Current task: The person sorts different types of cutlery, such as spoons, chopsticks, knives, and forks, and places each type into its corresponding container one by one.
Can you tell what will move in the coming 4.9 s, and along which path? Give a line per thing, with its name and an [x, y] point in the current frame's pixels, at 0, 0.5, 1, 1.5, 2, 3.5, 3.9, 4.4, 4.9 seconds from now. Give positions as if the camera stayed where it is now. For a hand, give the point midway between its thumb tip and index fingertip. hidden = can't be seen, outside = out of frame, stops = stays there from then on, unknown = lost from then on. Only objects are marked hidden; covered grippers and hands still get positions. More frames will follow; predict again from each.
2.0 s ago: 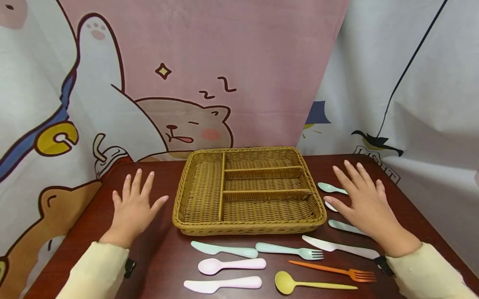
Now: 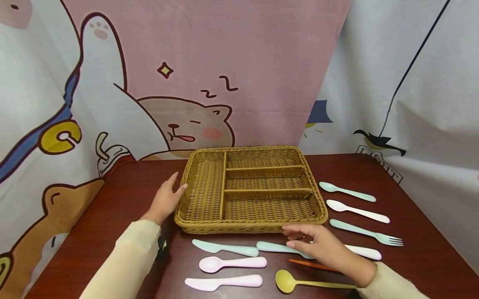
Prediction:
mint green plastic fork: [287, 248] [287, 248] [287, 248] [286, 248] [285, 247] [280, 210] [277, 206] [274, 209] [272, 206]
right hand: [290, 236] [286, 246] [284, 248] [285, 249] [286, 249] [278, 211] [275, 208] [273, 210] [271, 208]

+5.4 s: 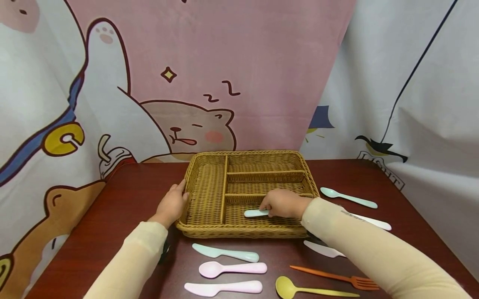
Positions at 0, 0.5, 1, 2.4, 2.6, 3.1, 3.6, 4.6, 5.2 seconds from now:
orange plastic fork: [335, 277] [335, 277] [335, 277] [335, 277] [335, 277] [335, 277] [335, 277] [333, 274] [326, 249]
right hand: [269, 215] [268, 218] [270, 207] [304, 242] [310, 248] [325, 258] [333, 268] [338, 281] [326, 253]

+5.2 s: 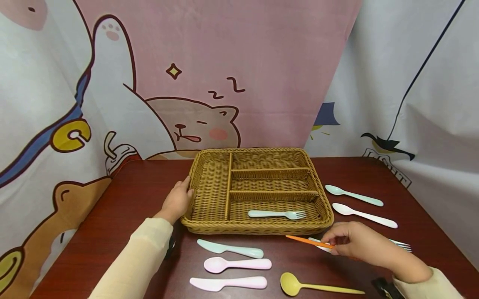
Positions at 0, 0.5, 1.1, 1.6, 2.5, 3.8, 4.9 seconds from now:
orange plastic fork: [331, 247] [318, 218] [296, 200] [282, 195] [272, 209] [276, 219] [276, 219]
right hand: [331, 251] [319, 221] [299, 204] [284, 198] [276, 210] [280, 204] [339, 193]

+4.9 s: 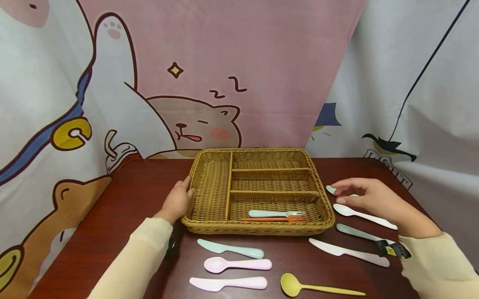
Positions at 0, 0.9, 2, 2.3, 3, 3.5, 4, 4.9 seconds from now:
mint green plastic fork: [373, 238] [373, 238] [371, 237] [371, 235] [376, 220] [355, 206] [325, 193] [285, 198]
right hand: [340, 194] [366, 219] [370, 238] [370, 236] [375, 220] [354, 207] [324, 194] [284, 200]

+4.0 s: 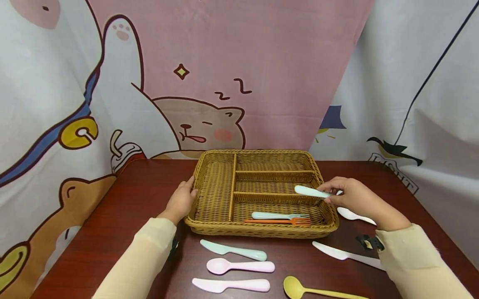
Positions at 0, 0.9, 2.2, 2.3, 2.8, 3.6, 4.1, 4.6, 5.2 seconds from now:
mint green plastic fork: [329, 196] [289, 200] [279, 216] stops
right hand: [328, 197] [287, 202] [279, 217] [280, 217] [280, 213] [310, 188] [325, 211] [326, 243] [326, 274]

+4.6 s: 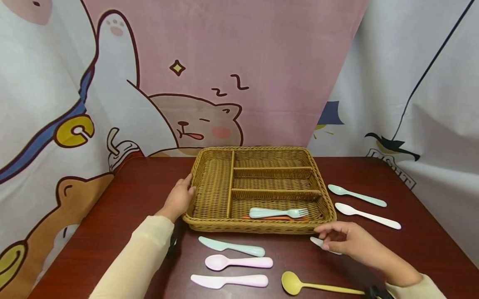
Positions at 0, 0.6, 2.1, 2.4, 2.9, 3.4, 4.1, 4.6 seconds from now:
yellow plastic spoon: [321, 287] [321, 287] [320, 283] [318, 264] [312, 221] [297, 187] [283, 159] [278, 157]
right hand: [324, 239] [324, 270] [321, 290] [318, 269] [314, 224] [301, 190] [288, 159] [282, 157]

